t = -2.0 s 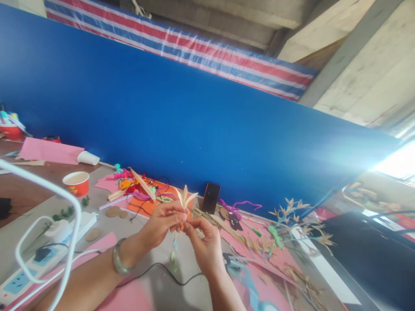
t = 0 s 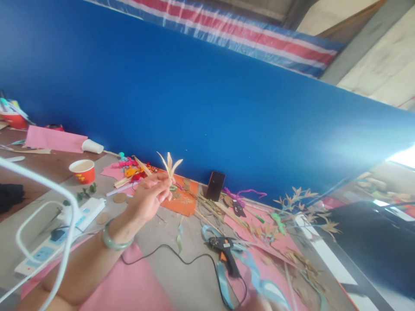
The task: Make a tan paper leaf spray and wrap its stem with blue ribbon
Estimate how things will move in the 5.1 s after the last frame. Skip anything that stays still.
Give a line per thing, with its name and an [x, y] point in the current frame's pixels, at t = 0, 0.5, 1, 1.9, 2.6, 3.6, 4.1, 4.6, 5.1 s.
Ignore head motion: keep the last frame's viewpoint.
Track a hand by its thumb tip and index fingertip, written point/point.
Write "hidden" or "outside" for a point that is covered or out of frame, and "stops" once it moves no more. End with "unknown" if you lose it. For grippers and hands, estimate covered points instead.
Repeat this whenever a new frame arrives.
tan paper leaf spray: [170, 168] [162, 166] [156, 165] [181, 178] [184, 182] [186, 182] [197, 197] [198, 202] [202, 206]
left hand: [171, 179]/[171, 180] [162, 179]/[163, 180] [156, 179]/[155, 180] [178, 188]/[177, 191] [182, 192]/[179, 192] [184, 191]/[182, 194] [196, 205]/[192, 212] [194, 209]/[194, 216] [192, 213]/[196, 215]

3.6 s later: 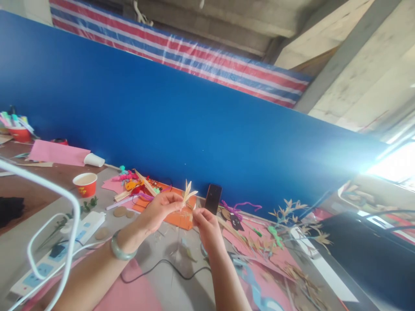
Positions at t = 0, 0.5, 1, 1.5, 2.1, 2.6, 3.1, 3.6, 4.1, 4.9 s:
tan paper leaf spray: [187, 194] [197, 208] [199, 213] [202, 217] [201, 216] [200, 218] [201, 218] [201, 218] [193, 210] [194, 213]
left hand: [186, 202]/[183, 206] [197, 216]/[193, 223] [195, 220]/[195, 227] [193, 224]/[197, 225] [194, 223]/[197, 223] [195, 225]/[196, 225] [198, 225]/[200, 225] [201, 225]/[197, 231] [192, 217]/[189, 222] [193, 223]/[187, 229]
right hand: [194, 210]/[190, 218] [209, 218]/[208, 222] [208, 219]/[206, 225] [208, 219]/[206, 228] [207, 218]/[205, 225] [207, 219]/[205, 227] [208, 218]/[207, 227] [208, 218]/[207, 226] [199, 224]/[198, 223] [194, 229]/[191, 237]

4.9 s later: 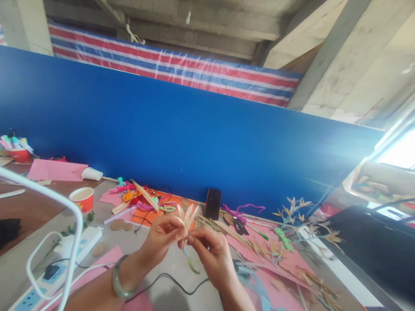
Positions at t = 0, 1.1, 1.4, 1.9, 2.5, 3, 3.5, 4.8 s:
tan paper leaf spray: [187, 219] [192, 224] [193, 224] [195, 226] [195, 225] [195, 227] [195, 229] [194, 225]
left hand: [186, 230]/[180, 237] [188, 232]/[185, 239] [190, 231]/[185, 235] [194, 233]/[190, 237] [194, 235]/[189, 241] [195, 236]/[189, 246] [193, 237]/[189, 241] [193, 232]/[190, 240]
right hand: [187, 237]/[185, 245] [188, 239]/[190, 236] [195, 233]/[197, 233] [198, 230]/[197, 239] [197, 231]/[196, 241] [198, 232]/[198, 243] [197, 235]/[198, 246] [200, 233]/[200, 244]

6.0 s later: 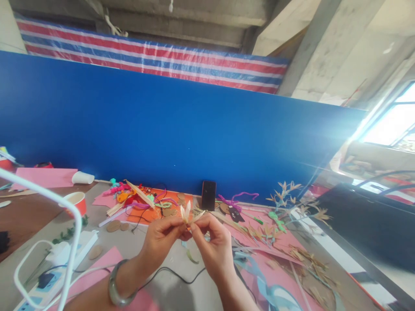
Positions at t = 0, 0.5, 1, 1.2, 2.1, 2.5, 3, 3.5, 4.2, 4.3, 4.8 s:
right hand: [193, 222]/[194, 234] [191, 223]/[190, 235] [190, 223]/[189, 233] [189, 221]/[188, 232] [190, 220]/[188, 229] [189, 221]/[189, 230] [190, 220]/[189, 229] [191, 220]/[190, 230] [189, 222]/[189, 232] [189, 222]/[190, 232] [232, 219]/[231, 214]

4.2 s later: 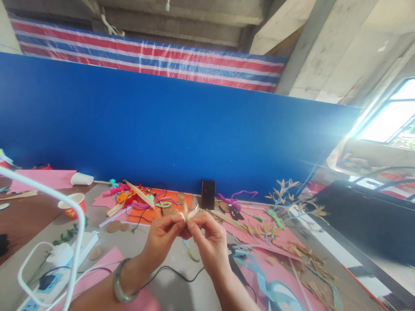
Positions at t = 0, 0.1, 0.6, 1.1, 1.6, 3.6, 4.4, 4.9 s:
black hot glue gun: [232, 252] [232, 252] [232, 252] [232, 252] [228, 257] [169, 260] [174, 259] [179, 257]
left hand: [186, 221]/[187, 230] [187, 220]/[188, 231] [180, 218]/[185, 224] [180, 214]/[183, 221] [180, 212]/[183, 222] [182, 218]/[185, 229] [183, 219]/[186, 232] [183, 219]/[186, 232]
right hand: [189, 220]/[189, 231] [189, 221]/[190, 230] [231, 217]/[230, 212] [242, 269]/[244, 273] [241, 265]/[241, 265] [208, 251]/[209, 255] [207, 256]/[208, 260] [208, 252]/[211, 260]

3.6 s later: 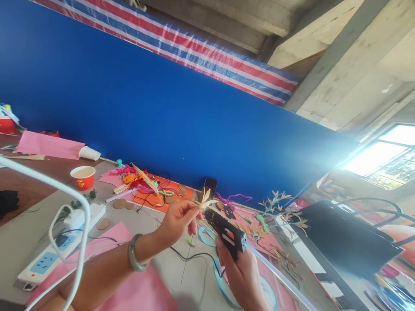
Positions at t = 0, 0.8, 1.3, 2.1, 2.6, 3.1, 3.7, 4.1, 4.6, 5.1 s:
tan paper leaf spray: [205, 202] [206, 203] [206, 203] [207, 203] [205, 203] [204, 200] [210, 214] [212, 216] stops
black hot glue gun: [225, 231] [226, 232] [228, 231] [230, 235] [238, 236] [229, 244] [224, 261] [224, 261] hidden hidden
left hand: [199, 206]/[199, 216] [200, 207]/[199, 218] [201, 207]/[200, 219] [201, 208]/[200, 219] [199, 207]/[199, 217] [200, 204]/[199, 214] [204, 216]/[204, 228] [209, 220]/[204, 230] [209, 223]/[205, 234] [210, 224]/[205, 236]
right hand: [220, 237]/[215, 240] [218, 240]/[214, 245] [220, 237]/[217, 245] [218, 242]/[217, 251] [225, 241]/[224, 253] [226, 255]/[228, 259] [219, 237]/[217, 240] [212, 225]/[212, 236] [212, 226]/[210, 235] [209, 228]/[208, 238]

